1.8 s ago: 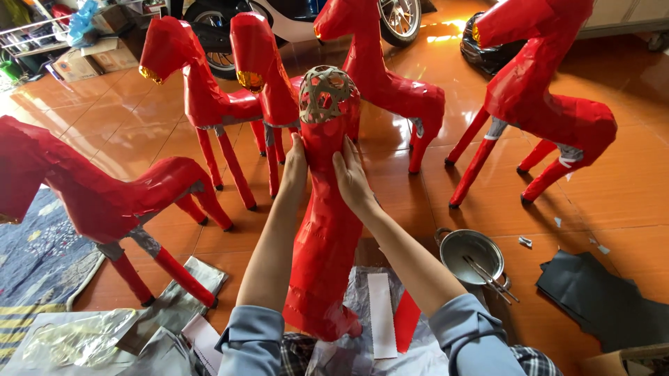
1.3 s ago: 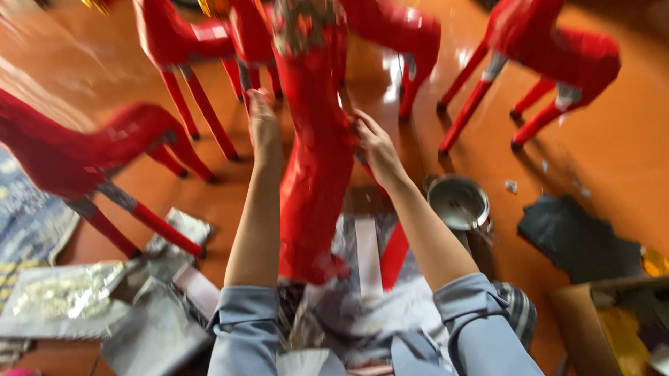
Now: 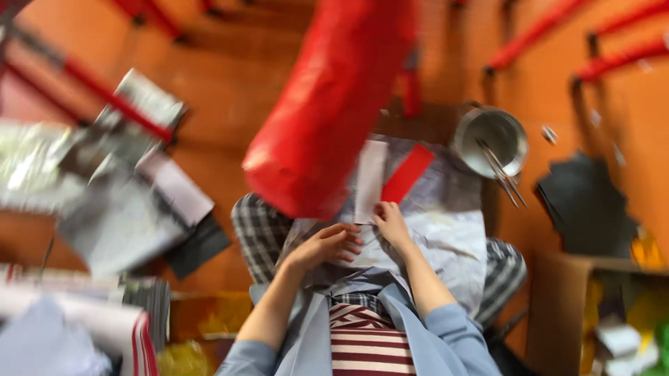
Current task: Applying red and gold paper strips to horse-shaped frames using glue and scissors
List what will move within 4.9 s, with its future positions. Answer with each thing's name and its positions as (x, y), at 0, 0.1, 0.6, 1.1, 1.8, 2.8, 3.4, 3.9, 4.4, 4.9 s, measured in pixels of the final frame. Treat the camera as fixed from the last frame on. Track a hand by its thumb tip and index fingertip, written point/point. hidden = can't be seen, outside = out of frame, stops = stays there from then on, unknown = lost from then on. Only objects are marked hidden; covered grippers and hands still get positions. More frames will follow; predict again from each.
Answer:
stack of white-backed red paper strips: (176, 188) (176, 188) (176, 188) (158, 204) (132, 199) (479, 319) (471, 274) (455, 321) (416, 266) (434, 255)
dark grey paper sheet: (155, 201) (155, 201) (155, 201) (152, 221) (167, 227) (507, 260) (441, 273) (362, 325) (190, 277) (223, 291)
white paper strip: (370, 182) (369, 186) (361, 226) (362, 228) (369, 198) hidden (371, 200) stops
left hand: (344, 232)/(356, 231) (296, 237)/(312, 232) (216, 243)/(210, 237) (201, 226)/(199, 221) (155, 216)/(135, 204) (416, 289)/(425, 274) (411, 256)/(413, 225) (328, 279)/(341, 274) (180, 274)/(162, 279) (168, 285)/(163, 290)
right hand: (371, 216)/(375, 205) (371, 217)/(375, 207) (373, 222)/(375, 212) (374, 224)/(375, 217) (375, 223)/(375, 218) (436, 275)/(499, 277) (460, 252)/(465, 247) (465, 287)/(454, 279) (431, 240)/(427, 223) (432, 241)/(429, 220)

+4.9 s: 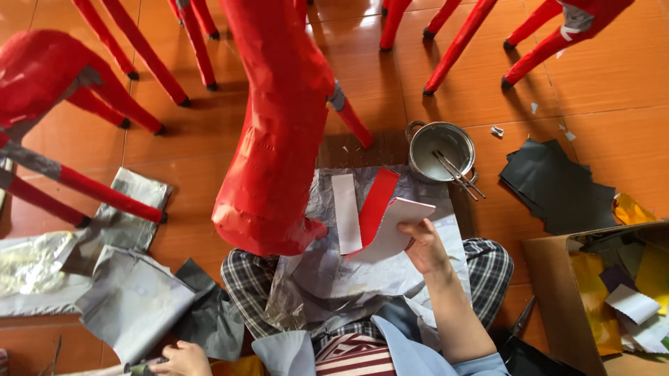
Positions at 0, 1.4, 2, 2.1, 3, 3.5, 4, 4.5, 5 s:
stack of white-backed red paper strips: (392, 230) (368, 251) (368, 254) (370, 250) (381, 220) (375, 236) (370, 259) (363, 211) (377, 212)
left hand: (175, 340)/(171, 347) (374, 251)/(376, 236) (385, 243)/(378, 242) (375, 248)/(380, 237) (369, 201)/(392, 214) (380, 221)/(384, 237) (377, 253)/(375, 252) (351, 197)/(379, 199) (360, 207)/(365, 204)
right hand: (399, 226)/(393, 209) (392, 214)/(398, 190) (392, 203)/(389, 202) (395, 201)/(393, 201) (415, 239)/(414, 237) (413, 236)/(406, 230) (381, 250)/(385, 253) (399, 256)/(389, 266) (403, 243)/(403, 238)

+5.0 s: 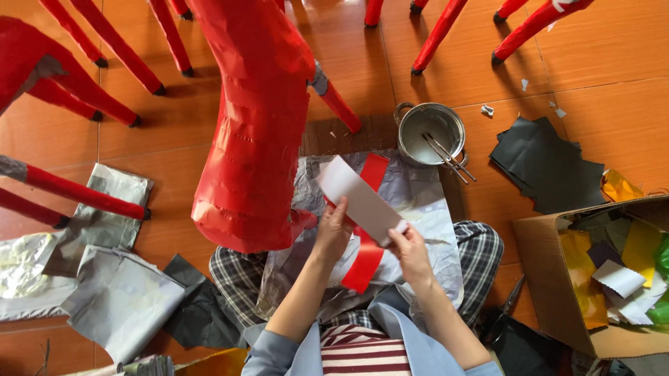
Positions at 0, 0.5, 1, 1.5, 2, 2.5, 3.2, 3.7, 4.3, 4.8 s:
stack of white-backed red paper strips: (361, 201) (475, 238) (512, 302) stops
white-backed red paper strip: hidden (382, 198) (378, 194) (382, 201) (376, 194) (403, 178) (361, 204) (356, 199) (367, 238) (376, 236)
left hand: (343, 196)/(348, 192) (353, 196)/(355, 193) (374, 208)/(375, 187) (355, 213)/(387, 174) (360, 204)/(389, 153) (386, 235)/(389, 213) (364, 189)/(367, 190) (355, 189)/(366, 192) (338, 168)/(347, 153) (367, 198)/(385, 186)
right hand: (389, 230)/(389, 224) (505, 272)/(512, 264) (520, 327)/(541, 336) (399, 204)/(402, 197) (377, 199)/(380, 180) (430, 127)/(429, 122) (372, 226)/(370, 222) (366, 229)/(362, 231) (413, 300)/(408, 298) (386, 210)/(400, 180)

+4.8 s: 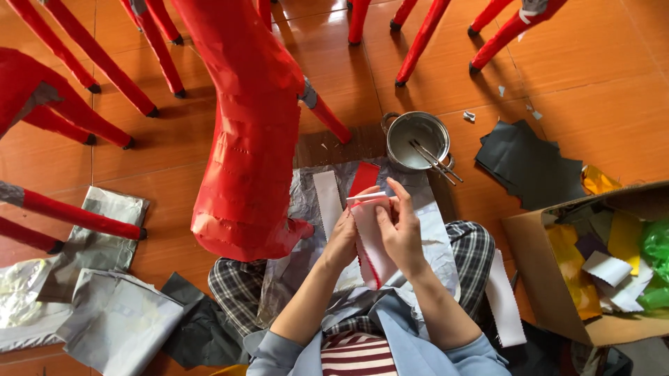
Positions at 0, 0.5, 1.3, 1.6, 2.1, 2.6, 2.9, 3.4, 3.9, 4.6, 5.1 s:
white-backed red paper strip: (371, 235) (376, 238) (373, 235) (366, 235) (363, 230) (354, 234) (356, 243) (355, 248) (363, 224) (349, 227) (361, 226)
black-handled pinking scissors: hidden hidden hidden hidden (480, 273) (419, 273) (413, 275) (408, 268) (398, 236) (410, 264) (401, 261)
left hand: (361, 199)/(376, 187) (373, 200)/(376, 195) (375, 204)/(373, 197) (369, 202)/(366, 201) (369, 208)/(367, 202) (362, 210)/(361, 203) (372, 231)/(374, 232) (371, 235)/(376, 231) (348, 217)/(351, 217) (348, 213)/(349, 195) (352, 231)/(366, 210)
right hand: (379, 209)/(391, 180) (377, 211)/(397, 181) (495, 318)/(492, 320) (494, 323)/(516, 312) (486, 307)/(462, 258) (427, 317)/(400, 272) (427, 306)/(393, 275) (404, 286)/(391, 263) (384, 225)/(391, 206) (410, 294)/(392, 258) (419, 279)/(385, 269)

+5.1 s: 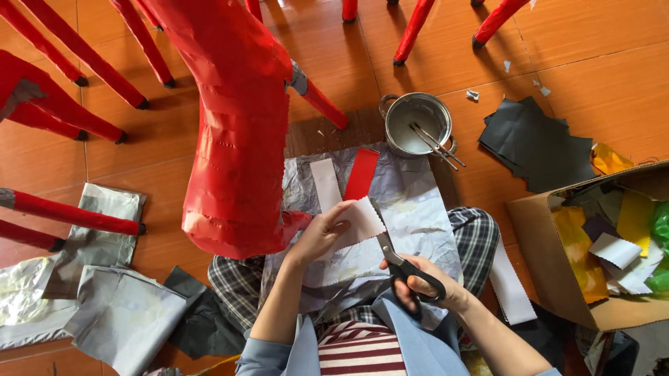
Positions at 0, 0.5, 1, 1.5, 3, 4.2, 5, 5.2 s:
white-backed red paper strip: (355, 222) (352, 226) (388, 194) (351, 219) (331, 214) stops
black-handled pinking scissors: (395, 259) (508, 249) hidden hidden hidden hidden hidden hidden
thin glue brush: (434, 146) (434, 146) (434, 146) (424, 138) (379, 204) (344, 252) (340, 205) (342, 202)
left hand: (346, 228)/(360, 206) (352, 218)/(353, 201) (386, 184)/(391, 178) (337, 209)/(339, 206) (320, 212)/(317, 217) (322, 220)/(319, 223) stops
right hand: (412, 279)/(380, 267) (486, 252)/(495, 248) (486, 248)/(492, 234) (432, 152)/(430, 147) (379, 205)/(371, 200) (369, 269)/(365, 268) (361, 230)/(345, 212) (363, 228)/(347, 212)

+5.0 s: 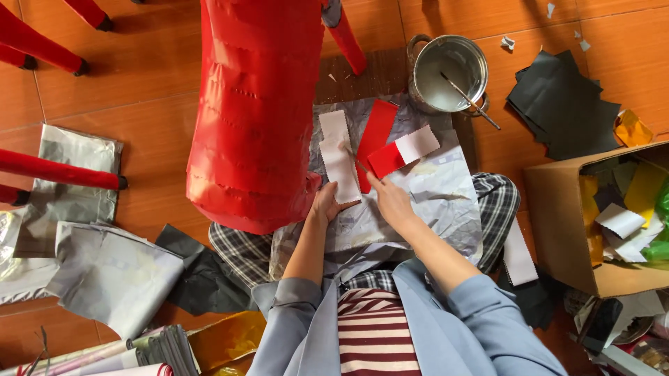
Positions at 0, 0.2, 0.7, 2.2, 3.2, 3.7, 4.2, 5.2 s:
white-backed red paper strip: (340, 170) (340, 171) (344, 171) outside outside outside outside hidden
white paper strip: (333, 125) (333, 125) (333, 125) (333, 125) (333, 125) (333, 125) (333, 125) (339, 160)
thin glue brush: (361, 165) (364, 162) (435, 121) hidden hidden hidden hidden (453, 106)
left hand: (336, 180)/(330, 182) (336, 182)/(330, 184) (338, 180)/(340, 178) outside outside unknown
right hand: (384, 195)/(368, 174) (387, 192)/(370, 174) (441, 153)/(435, 137) outside outside outside outside (354, 199)/(359, 195)

